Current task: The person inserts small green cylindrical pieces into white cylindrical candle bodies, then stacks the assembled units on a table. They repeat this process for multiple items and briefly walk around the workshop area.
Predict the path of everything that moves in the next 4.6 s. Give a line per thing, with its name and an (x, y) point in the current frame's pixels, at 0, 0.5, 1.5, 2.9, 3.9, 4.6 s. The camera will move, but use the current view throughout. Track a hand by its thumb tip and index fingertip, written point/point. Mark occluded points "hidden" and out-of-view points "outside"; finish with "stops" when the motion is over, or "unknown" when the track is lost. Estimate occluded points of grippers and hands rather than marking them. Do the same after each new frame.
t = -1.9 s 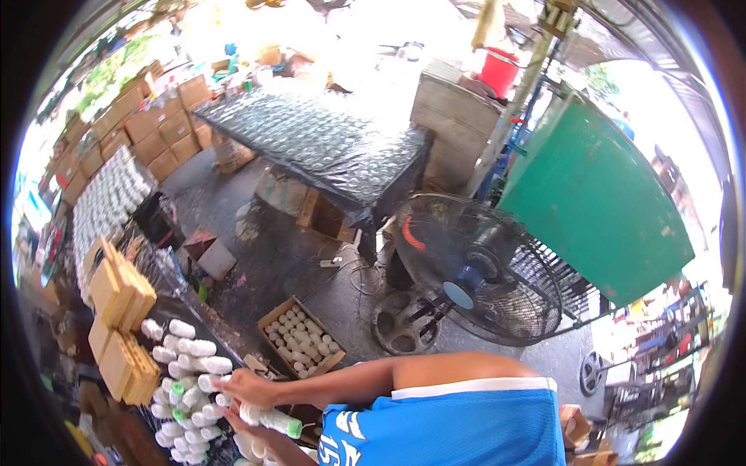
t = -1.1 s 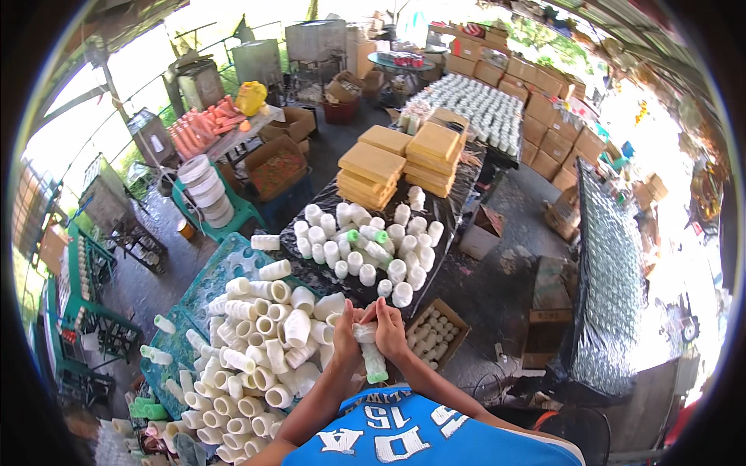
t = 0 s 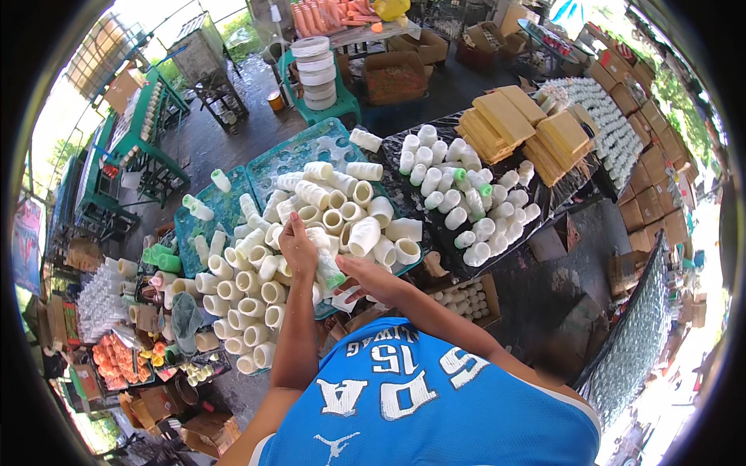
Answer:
green-tipped figurine candle: (330, 269) (404, 259) (463, 158) (456, 164) stops
white rubber candle mold: (316, 239) (400, 221) (382, 250) (341, 256) (346, 256) (292, 261)
left hand: (295, 213)/(310, 232) (380, 181)/(379, 209) (353, 255)/(369, 240) (347, 274)/(336, 249) (343, 269)/(345, 245) (301, 267)/(299, 249)
right hand: (337, 256)/(331, 271) (398, 243)/(387, 263) (457, 166)/(462, 159) (347, 256)/(357, 249) (355, 266)/(358, 261) (318, 273)/(304, 259)

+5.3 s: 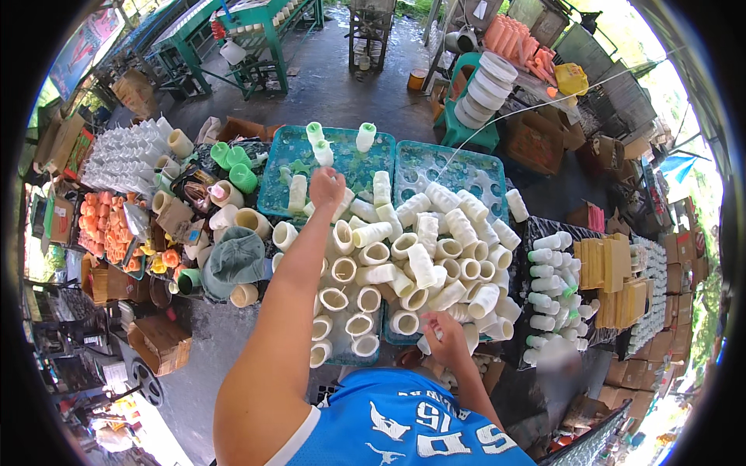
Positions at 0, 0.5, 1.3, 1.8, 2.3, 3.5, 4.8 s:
white rubber candle mold: (330, 182) (335, 208) stops
green-tipped figurine candle: (322, 146) (329, 157) (488, 313) (503, 331) (489, 335) (481, 345) (507, 374)
white rubber candle mold: (324, 155) (328, 161) (488, 314) (504, 332) (491, 334) (502, 330) (535, 342)
left hand: (337, 176)/(329, 171) (339, 161)/(322, 151) (500, 323)/(490, 298) (496, 321)/(507, 312) (482, 314)/(492, 318) (474, 300)/(496, 298) (513, 346)/(523, 309)
right hand: (427, 328)/(426, 318) (430, 334)/(431, 326) (485, 304)/(469, 287) (515, 328)/(497, 309) (495, 333)/(496, 307) (514, 336)/(520, 321) (534, 348)/(539, 335)

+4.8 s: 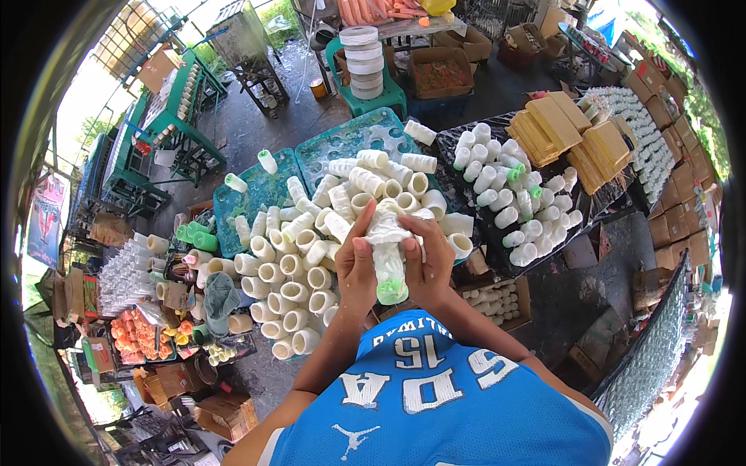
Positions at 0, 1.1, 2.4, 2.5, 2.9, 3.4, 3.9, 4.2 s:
green-tipped figurine candle: (389, 274) (423, 257) (519, 199) stops
white rubber candle mold: (386, 227) (419, 220) (490, 240) (493, 240) (478, 241) (410, 232) (320, 251) (270, 196)
left hand: (358, 241)/(368, 206) (403, 206)/(415, 212) (480, 231)/(489, 220) (484, 232)/(493, 220) (469, 242)/(472, 226) (408, 240)/(397, 227) (324, 266)/(316, 240) (280, 205)/(276, 195)
right hand: (407, 235)/(407, 221) (432, 230)/(426, 227) (503, 236)/(490, 237) (503, 237)/(488, 239) (479, 259)/(475, 245) (424, 243)/(429, 235) (339, 273)/(334, 256) (303, 248)/(304, 241)

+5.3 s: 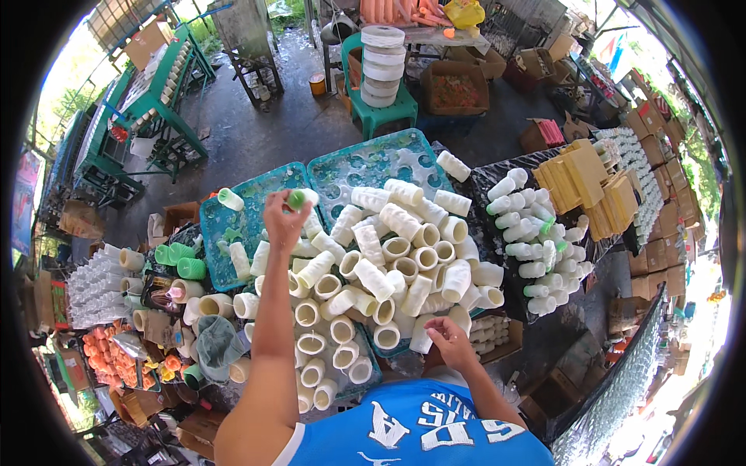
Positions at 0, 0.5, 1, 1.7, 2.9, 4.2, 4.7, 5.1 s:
green-tipped figurine candle: (296, 199) (477, 283) (479, 305) (484, 312) (451, 369) (456, 351) (527, 310) (562, 268)
white rubber candle mold: (305, 198) (478, 287) (485, 305) (493, 310) (474, 330) (470, 313) (501, 281) (518, 283)
left hand: (309, 204)/(293, 193) (451, 299)/(445, 276) (464, 298)/(475, 277) (475, 311)/(483, 282) (452, 295)/(467, 295) (440, 295)/(460, 294) (484, 257)/(491, 257) (508, 273)/(514, 265)
right hand: (429, 331)/(428, 324) (467, 289)/(463, 278) (491, 303)/(478, 288) (495, 306)/(489, 278) (505, 315)/(486, 311) (489, 307)/(480, 304) (524, 312)/(512, 312) (555, 272)/(565, 265)

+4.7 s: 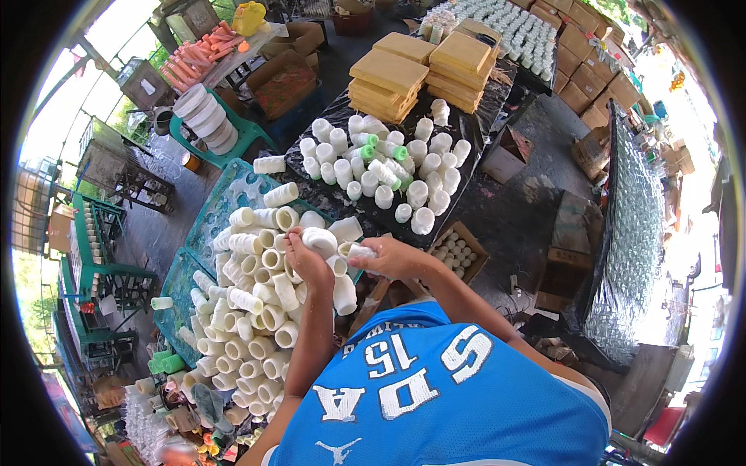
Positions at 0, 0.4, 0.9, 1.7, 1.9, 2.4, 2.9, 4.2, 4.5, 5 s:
green-tipped figurine candle: (359, 252) (430, 170) (422, 170) stops
white rubber candle mold: (318, 242) (349, 229) (365, 232) (301, 297) (279, 326) (241, 364) (213, 337) (193, 313) stops
green-tipped figurine candle: (155, 303) (155, 303) (155, 303) (155, 303) (155, 303) (155, 303) (155, 303) (153, 312) (194, 315) (237, 329)
white rubber candle mold: (162, 303) (162, 303) (162, 303) (162, 303) (162, 303) (162, 303) (162, 303) (159, 309) (204, 312) (246, 321)
left hand: (286, 234)/(298, 228) (330, 228)/(340, 214) (349, 225)/(361, 211) (281, 306)/(284, 267) (262, 337)/(260, 293) (237, 361)/(229, 371) (215, 345)/(203, 336) (162, 304)/(150, 307) (213, 307)/(195, 307) (235, 326)/(234, 303)
right hand: (351, 258)/(359, 260) (423, 179)/(436, 164) (398, 200)/(400, 200) (303, 301)/(304, 291) (279, 332)/(279, 325) (242, 370)/(242, 367) (225, 357)/(211, 343) (253, 330)/(252, 324) (220, 287)/(227, 292) (237, 308)/(238, 313)

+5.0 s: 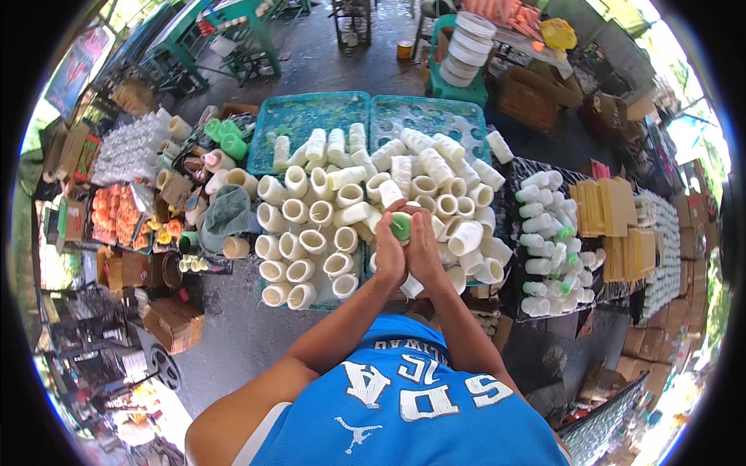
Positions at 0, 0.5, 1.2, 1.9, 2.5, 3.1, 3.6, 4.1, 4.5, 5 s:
green-tipped figurine candle: (401, 226) (438, 225) (429, 219) (420, 262) (429, 238) (429, 241) (460, 244) (467, 237) (451, 251) (436, 277)
white rubber candle mold: (402, 226) (435, 225) (428, 216) (429, 239) (428, 219) (436, 216) (461, 219) (471, 220) (465, 226) (453, 238)
left hand: (385, 215)/(406, 201) (430, 217)/(446, 211) (404, 200)/(426, 205) (412, 219)/(433, 220) (401, 198)/(431, 194) (417, 224)/(435, 201) (443, 217)/(463, 203) (456, 218)/(475, 202) (447, 216)/(474, 208) (438, 214)/(459, 220)
right hand: (420, 214)/(403, 212) (447, 220)/(435, 213) (459, 218)/(443, 209) (466, 217)/(442, 226) (452, 225)/(441, 203) (454, 227)/(452, 204) (486, 230)/(476, 221) (496, 235)/(487, 213) (494, 240)/(487, 223) (490, 240)/(472, 234)

